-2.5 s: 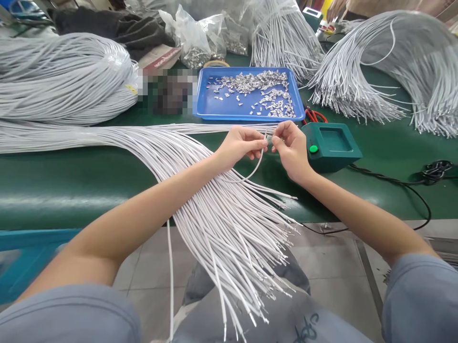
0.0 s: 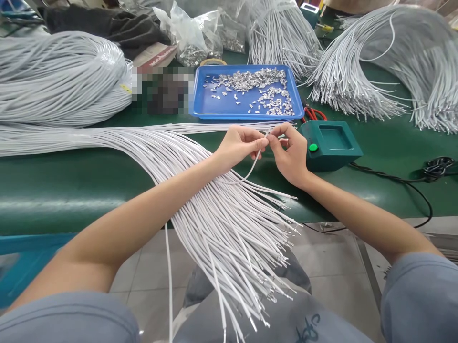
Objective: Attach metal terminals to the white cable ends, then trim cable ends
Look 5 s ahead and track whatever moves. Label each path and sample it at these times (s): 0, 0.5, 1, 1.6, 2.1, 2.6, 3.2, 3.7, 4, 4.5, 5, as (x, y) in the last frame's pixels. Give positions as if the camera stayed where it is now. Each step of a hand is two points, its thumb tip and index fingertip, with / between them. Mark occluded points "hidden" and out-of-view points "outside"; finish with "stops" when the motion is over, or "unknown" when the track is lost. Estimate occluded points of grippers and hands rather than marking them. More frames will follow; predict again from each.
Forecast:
white cable: (255, 163) (254, 162) (254, 163) (256, 165) (255, 163) (254, 163) (256, 163) (263, 142) (254, 157) (254, 159) (258, 161)
left hand: (281, 142)/(267, 147) (277, 135)/(267, 145) (280, 141)/(267, 147) (274, 139)/(266, 147) (269, 137)/(266, 145) (270, 144)/(265, 151) (274, 140)/(270, 145) (266, 140)/(268, 145) (264, 133)/(264, 139) (265, 138)/(265, 134) (264, 149)/(266, 136)
right hand: (267, 133)/(270, 140) (277, 127)/(265, 132) (270, 131)/(264, 141) (271, 134)/(277, 145) (276, 130)/(268, 119) (269, 136)/(259, 131) (273, 128)/(266, 137) (270, 141)/(272, 146) (281, 132)/(281, 139) (287, 120)/(281, 117) (285, 144)/(287, 142)

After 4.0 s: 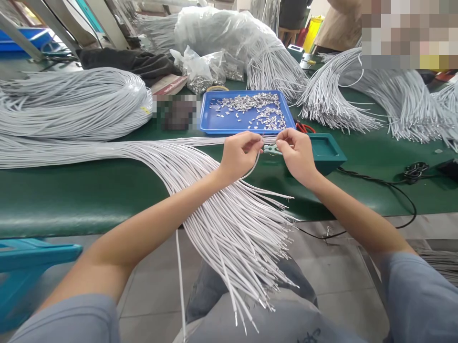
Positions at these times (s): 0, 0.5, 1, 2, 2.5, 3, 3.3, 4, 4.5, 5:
white cable: (255, 164) (255, 167) (259, 169) (259, 172) (259, 174) (245, 166) (233, 140) hidden hidden hidden
left hand: (263, 143)/(264, 149) (264, 149)/(264, 145) (263, 158)/(265, 147) (263, 160)/(263, 152) (269, 160)/(274, 150) (268, 160)/(270, 162) (224, 142)/(227, 148) (262, 149)/(262, 153) (263, 143)/(257, 149) (274, 156)/(265, 161)
right hand: (278, 143)/(277, 148) (282, 133)/(276, 131) (282, 154)/(284, 152) (281, 142)/(278, 147) (295, 129)/(281, 125) unknown

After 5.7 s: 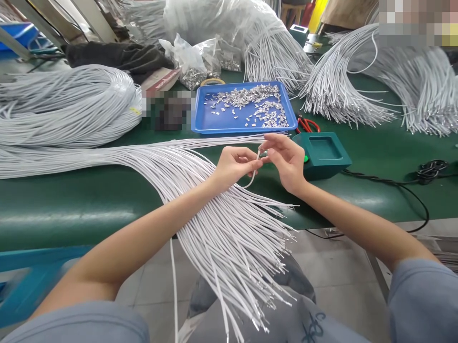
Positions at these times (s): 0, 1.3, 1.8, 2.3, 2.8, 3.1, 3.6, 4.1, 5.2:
right hand: (267, 150)/(264, 138) (259, 152)/(265, 140) (261, 153)/(259, 141) (259, 153)/(261, 141) (267, 147)/(263, 142) (256, 154)/(260, 141) (265, 148)/(264, 142) (257, 154)/(259, 142) (259, 154)/(263, 144)

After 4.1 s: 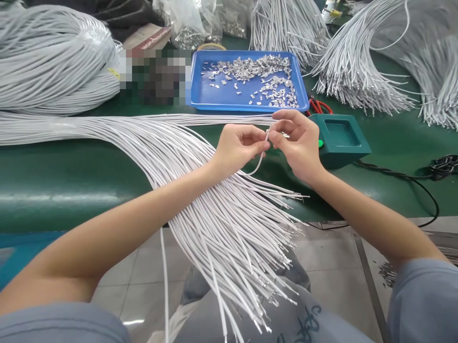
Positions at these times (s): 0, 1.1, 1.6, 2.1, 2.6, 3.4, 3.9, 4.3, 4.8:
left hand: (275, 145)/(268, 144) (285, 147)/(269, 146) (283, 141)/(270, 148) (283, 142)/(269, 150) (280, 141)/(270, 148) (282, 140)/(269, 146) (281, 142)/(268, 147) (282, 143)/(269, 143) (278, 137)/(266, 148)
right hand: (263, 134)/(267, 120) (266, 134)/(272, 122) (271, 130)/(269, 111) (271, 132)/(264, 125) (278, 125)/(271, 136) (272, 127)/(271, 119) (271, 127)/(268, 140) (266, 135)/(263, 140) (273, 132)/(278, 146)

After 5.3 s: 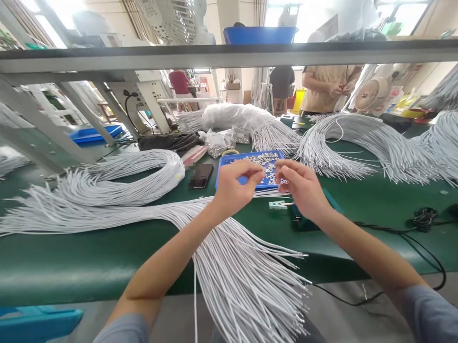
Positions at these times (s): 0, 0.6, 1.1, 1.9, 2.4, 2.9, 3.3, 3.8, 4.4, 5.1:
white cable: (252, 190) (258, 202) (262, 184) (266, 227) (266, 229) (265, 227) (262, 226) (285, 253) (242, 195) hidden
left hand: (265, 173)/(265, 180) (279, 182)/(268, 188) (266, 178)/(268, 183) (273, 210)/(270, 202) (272, 211)/(270, 204) (270, 212)/(269, 204) (261, 207)/(261, 199) (291, 265)/(296, 272) (232, 199)/(236, 203) (289, 251)/(277, 253)
right hand: (276, 171)/(273, 171) (274, 176)/(268, 180) (267, 180)/(273, 190) (290, 207)/(289, 205) (290, 206)/(290, 207) (278, 204)/(287, 206) (289, 197)/(283, 195) (268, 222)/(265, 231) (264, 241)/(261, 252) unknown

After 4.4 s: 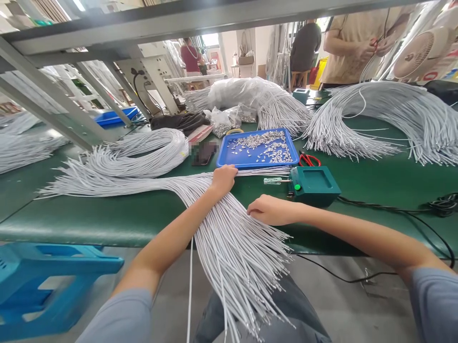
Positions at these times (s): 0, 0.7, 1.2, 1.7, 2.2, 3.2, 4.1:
white cable: hidden (275, 221) (257, 199) stops
left hand: (231, 174)/(235, 178) (274, 221)/(265, 223) (264, 180)/(265, 180) (262, 180)/(263, 184) (265, 181)/(264, 183) (265, 180)/(264, 184) (267, 183)/(267, 187)

